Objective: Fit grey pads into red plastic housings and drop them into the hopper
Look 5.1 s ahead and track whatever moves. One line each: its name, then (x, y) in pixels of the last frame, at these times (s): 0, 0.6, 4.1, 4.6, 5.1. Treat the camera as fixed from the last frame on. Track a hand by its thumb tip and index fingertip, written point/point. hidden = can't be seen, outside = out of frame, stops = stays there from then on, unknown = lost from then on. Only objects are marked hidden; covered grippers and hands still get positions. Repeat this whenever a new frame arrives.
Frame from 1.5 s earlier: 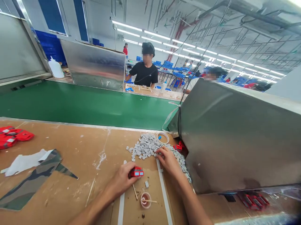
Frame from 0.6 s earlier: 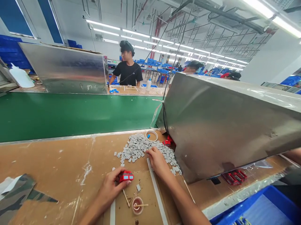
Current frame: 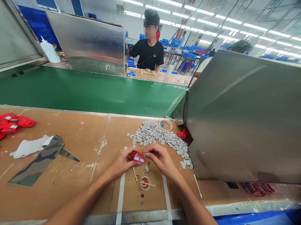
red plastic housing: (138, 157) (138, 160) (134, 152) (136, 150) (140, 150)
small grey pad: (145, 154) (141, 157) (136, 150) hidden hidden
right hand: (147, 152)/(145, 154) (142, 157)/(142, 158) (138, 154)/(137, 154) (136, 156)/(137, 146) (140, 153)/(139, 149)

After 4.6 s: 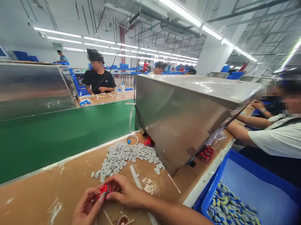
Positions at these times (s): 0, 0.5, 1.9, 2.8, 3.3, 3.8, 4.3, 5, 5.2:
red plastic housing: (104, 191) (109, 187) (110, 189) (107, 184) (107, 193) (109, 193) (107, 195) stops
left hand: (103, 194)/(100, 194) (108, 194)/(107, 195) (108, 192)/(109, 193) (107, 192)/(106, 180) (110, 196)/(112, 185) (109, 197)/(113, 184) (110, 198)/(112, 183) (110, 198)/(113, 186) (110, 199)/(114, 187)
right hand: (106, 199)/(105, 185) (110, 192)/(108, 186) (111, 192)/(107, 187) (110, 189)/(109, 181) (111, 189)/(110, 192) (111, 191)/(112, 195) (112, 194)/(110, 196) (111, 194)/(111, 197) (111, 195)/(113, 198)

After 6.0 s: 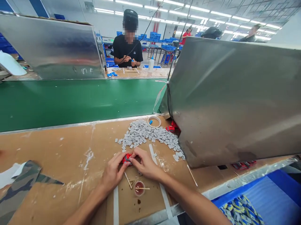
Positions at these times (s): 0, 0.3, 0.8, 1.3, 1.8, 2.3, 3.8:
left hand: (129, 161)/(131, 154) (129, 161)/(130, 152) (128, 163)/(131, 154) (128, 159)/(127, 156) (128, 161)/(127, 164) (130, 161)/(129, 160) (129, 162)/(129, 155)
right hand: (131, 159)/(135, 163) (132, 159)/(130, 160) (132, 163)/(130, 162) (131, 160)/(129, 153) (130, 163)/(128, 162) (131, 156)/(131, 153) (130, 160)/(130, 158)

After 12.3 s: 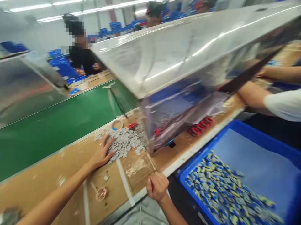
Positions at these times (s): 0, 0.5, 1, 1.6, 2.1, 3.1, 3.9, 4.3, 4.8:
left hand: (113, 151)/(114, 140) (118, 153)/(121, 140) (125, 154)/(128, 142) (134, 162)/(138, 149) unknown

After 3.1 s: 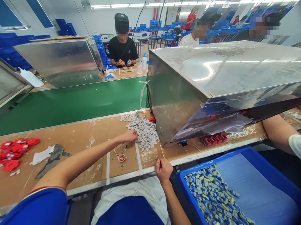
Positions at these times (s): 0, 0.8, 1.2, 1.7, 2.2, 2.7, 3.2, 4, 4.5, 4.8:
left hand: (140, 136)/(137, 138) (138, 139)/(136, 140) (140, 139)/(137, 142) (139, 141)/(135, 140) (135, 137)/(136, 139) (133, 119)/(132, 119) unknown

